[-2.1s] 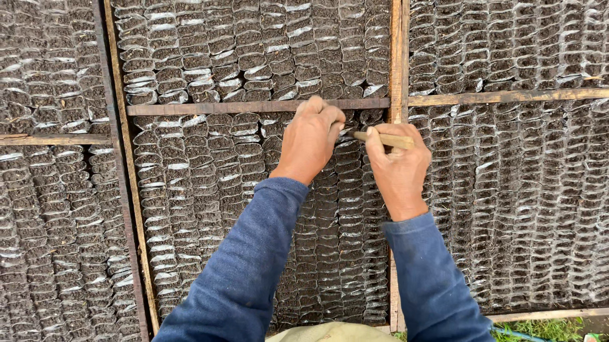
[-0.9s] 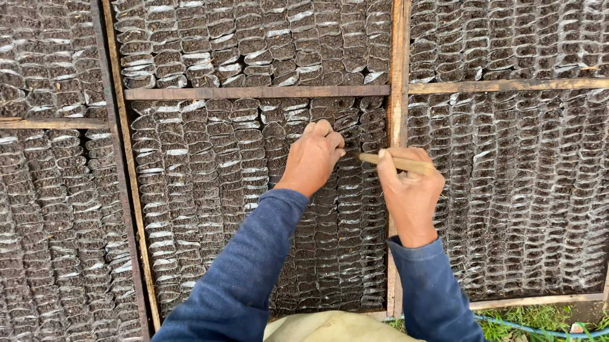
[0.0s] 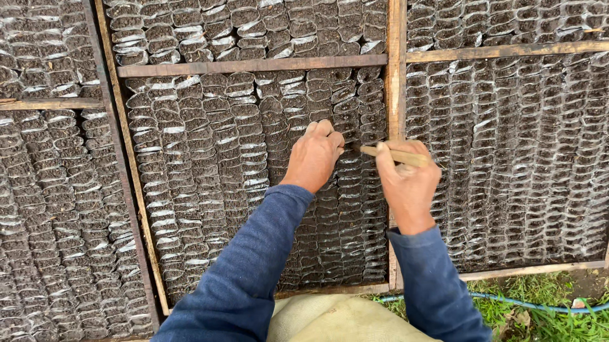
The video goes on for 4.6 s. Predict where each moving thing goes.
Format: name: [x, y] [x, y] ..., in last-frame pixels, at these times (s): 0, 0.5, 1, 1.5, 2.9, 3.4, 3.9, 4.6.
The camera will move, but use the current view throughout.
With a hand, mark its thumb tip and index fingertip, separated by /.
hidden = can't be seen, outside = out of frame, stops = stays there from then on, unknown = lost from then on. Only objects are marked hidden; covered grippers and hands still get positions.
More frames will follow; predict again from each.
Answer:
pointed wooden dibber stick: [394, 156] [407, 180] [384, 178] [383, 189] [389, 227] [398, 247] [392, 262] [390, 271]
left hand: [341, 149]/[336, 147] [346, 157]/[342, 155] [341, 159]/[335, 158] [341, 167]/[336, 169] [345, 196]/[341, 193] [344, 204]/[339, 202] [344, 229]/[340, 226] [343, 237]/[338, 235]
right hand: [385, 147]/[383, 148] [395, 167]/[395, 170] [373, 167]/[373, 169] [371, 176]/[371, 178] [379, 213]/[378, 217] [386, 235]/[387, 238] [380, 250]/[380, 251] [378, 258]/[377, 260]

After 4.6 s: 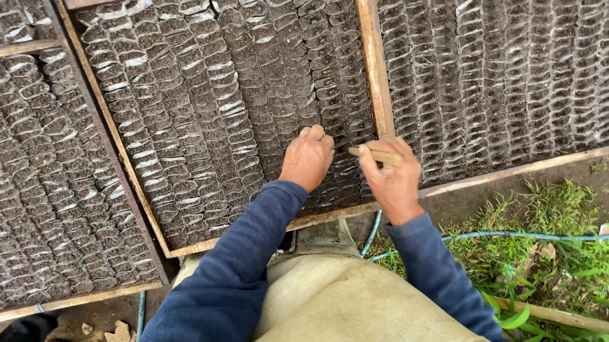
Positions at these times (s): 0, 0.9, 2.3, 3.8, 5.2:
pointed wooden dibber stick: [375, 155] [383, 177] [387, 213] [342, 191] [331, 163]
left hand: [332, 153]/[326, 151] [336, 168]/[332, 165] [325, 188]/[321, 187] [307, 187]/[307, 183] [303, 177]/[305, 167]
right hand: [360, 144]/[359, 146] [369, 166]/[369, 166] [375, 205]/[375, 206] [328, 185]/[330, 186] [316, 156]/[318, 158]

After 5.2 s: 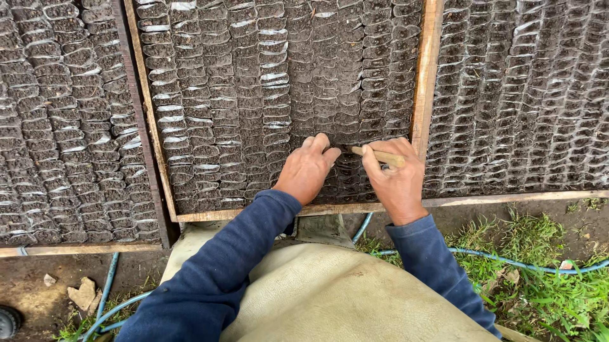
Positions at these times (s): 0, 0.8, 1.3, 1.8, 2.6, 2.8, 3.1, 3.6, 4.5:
pointed wooden dibber stick: [377, 155] [386, 125] [388, 106] [383, 77] [397, 41] [388, 35] [389, 21] outside outside
left hand: [331, 164]/[336, 154] [327, 144]/[333, 128] [327, 134]/[334, 117] [326, 122]/[332, 106] [324, 86]/[329, 66] [327, 80]/[332, 60] [326, 73]/[330, 54] [324, 32]/[323, 29] [332, 2]/outside
right hand: [363, 145]/[364, 148] [374, 112]/[372, 115] [375, 96]/[374, 97] [371, 66]/[371, 68] [382, 31]/[382, 32] [375, 24]/[375, 23] [374, 12]/[377, 12] outside outside

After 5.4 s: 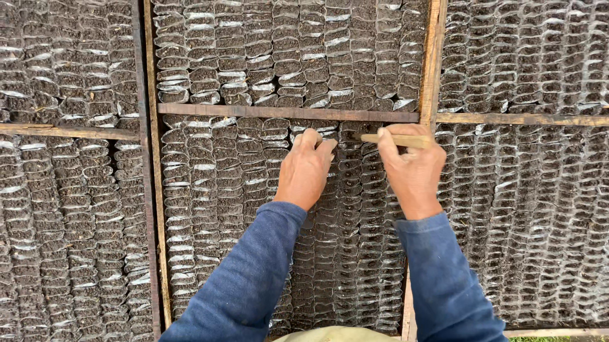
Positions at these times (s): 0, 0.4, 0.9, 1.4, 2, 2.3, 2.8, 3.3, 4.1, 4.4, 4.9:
pointed wooden dibber stick: [395, 140] [409, 145] [393, 145] [396, 139] [353, 121] [366, 132] [361, 153] [362, 165] [364, 192] [358, 200] [375, 218]
left hand: [330, 156]/[333, 145] [335, 154]/[345, 150] [327, 156]/[333, 154] [299, 143]/[301, 134] [311, 145]/[314, 136] [312, 149]/[313, 143] [313, 154]/[312, 152] [313, 166]/[312, 161] [317, 188]/[316, 184] [318, 193]/[317, 187] [313, 208]/[312, 204]
right hand: [384, 130]/[385, 131] [394, 137]/[393, 136] [383, 135]/[384, 136] [384, 129]/[383, 132] [341, 111]/[343, 116] [355, 122]/[356, 123] [345, 141]/[345, 144] [351, 153]/[349, 155] [353, 183]/[351, 184] [349, 188]/[347, 190] [363, 208]/[361, 208]

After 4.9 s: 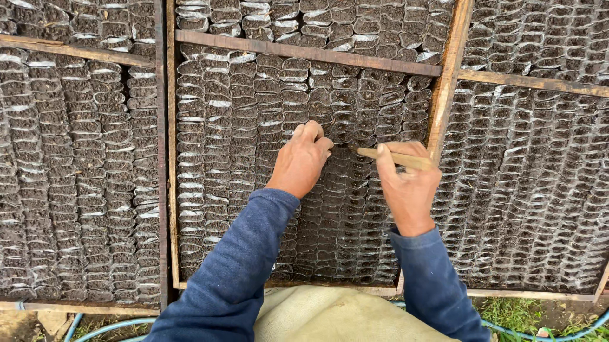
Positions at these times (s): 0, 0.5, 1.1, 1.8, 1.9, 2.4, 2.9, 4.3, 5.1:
pointed wooden dibber stick: [394, 158] [391, 167] [377, 167] [374, 175] [382, 182] [377, 200] [363, 208] [365, 246] [361, 268]
left hand: [328, 154]/[327, 150] [326, 165]/[324, 160] [324, 171]/[326, 162] [324, 176]/[326, 171] [323, 177]/[325, 172] [324, 186]/[325, 182] [327, 193]/[324, 191] [317, 215]/[315, 212] [315, 229]/[312, 227]
right hand: [384, 148]/[381, 147] [381, 155]/[379, 156] [367, 157]/[365, 158] [362, 165]/[362, 166] [372, 171]/[371, 170] [365, 186]/[364, 190] [348, 197]/[347, 198] [353, 235]/[351, 236] [348, 258]/[348, 258]

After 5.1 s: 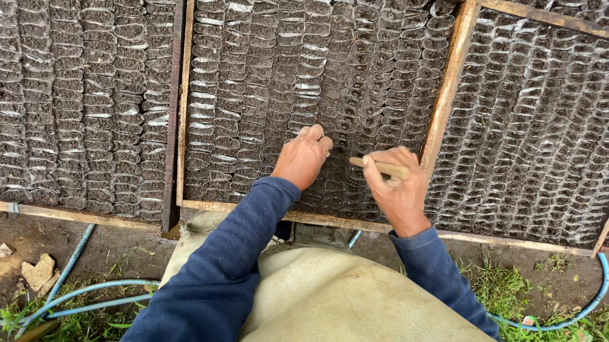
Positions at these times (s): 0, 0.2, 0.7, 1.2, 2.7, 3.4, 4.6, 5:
pointed wooden dibber stick: [379, 167] [367, 166] [374, 186] [372, 199] [345, 234] [338, 223] [340, 190] [338, 176]
left hand: [327, 155]/[324, 152] [328, 156]/[324, 154] [327, 168]/[323, 165] [323, 181]/[319, 177] [296, 195]/[294, 193] [298, 210]/[299, 201] [300, 186]/[305, 176] [301, 181]/[307, 170]
right hand: [367, 156]/[365, 159] [357, 156]/[356, 159] [361, 177]/[360, 179] [357, 190]/[357, 193] [327, 227]/[325, 230] [324, 215]/[322, 215] [327, 181]/[323, 183] [324, 166]/[322, 169]

